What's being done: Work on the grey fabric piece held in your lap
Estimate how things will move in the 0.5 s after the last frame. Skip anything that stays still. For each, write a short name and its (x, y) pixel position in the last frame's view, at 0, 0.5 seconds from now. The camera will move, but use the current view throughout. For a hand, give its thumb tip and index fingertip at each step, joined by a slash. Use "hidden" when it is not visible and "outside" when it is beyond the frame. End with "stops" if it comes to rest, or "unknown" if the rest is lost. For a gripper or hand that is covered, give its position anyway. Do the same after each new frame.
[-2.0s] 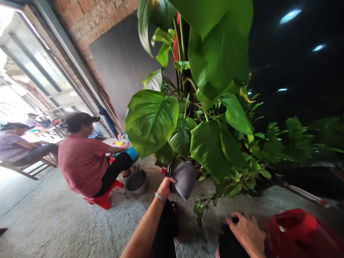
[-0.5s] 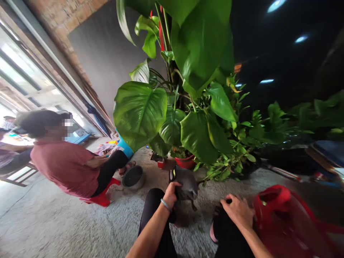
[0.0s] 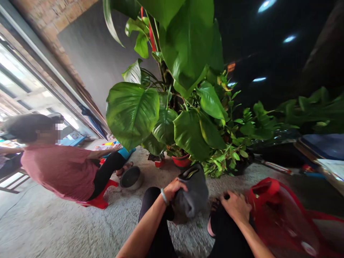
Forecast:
grey and yellow cleaning cloth: (192, 193) (194, 187)
left hand: (187, 189)/(187, 182) (193, 184)/(190, 182)

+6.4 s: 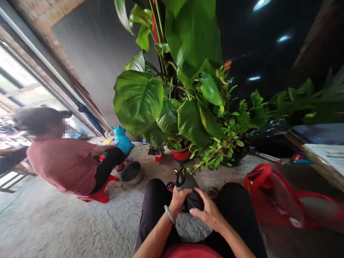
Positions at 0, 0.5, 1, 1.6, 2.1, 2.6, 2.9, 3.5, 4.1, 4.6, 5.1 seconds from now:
grey and yellow cleaning cloth: (189, 192) (200, 187) (237, 170) (222, 172) (203, 162) (181, 162) (170, 163) (165, 152) (176, 151) (178, 143) (170, 133)
left hand: (191, 189)/(187, 186) (211, 206)/(208, 205) (170, 189)/(170, 178) (170, 182)/(168, 178) stops
right hand: (195, 209)/(194, 188) (202, 200)/(201, 194) (237, 162)/(240, 163) (223, 167)/(225, 168) (203, 162)/(204, 163) unknown

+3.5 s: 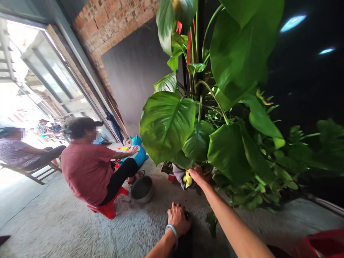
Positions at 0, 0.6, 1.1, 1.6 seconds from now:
grey and yellow cleaning cloth: (184, 177) (200, 182) (203, 172) (197, 162)
right hand: (186, 168)/(188, 166) (200, 175)/(201, 179) (206, 165)/(207, 166) (198, 165)/(199, 161)

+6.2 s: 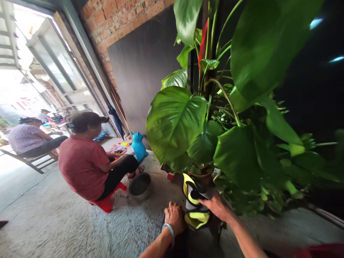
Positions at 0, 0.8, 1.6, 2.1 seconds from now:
grey and yellow cleaning cloth: (198, 204) (192, 163) (200, 210) hidden
right hand: (198, 197)/(198, 192) (200, 166)/(199, 161) (204, 194)/(207, 194) unknown

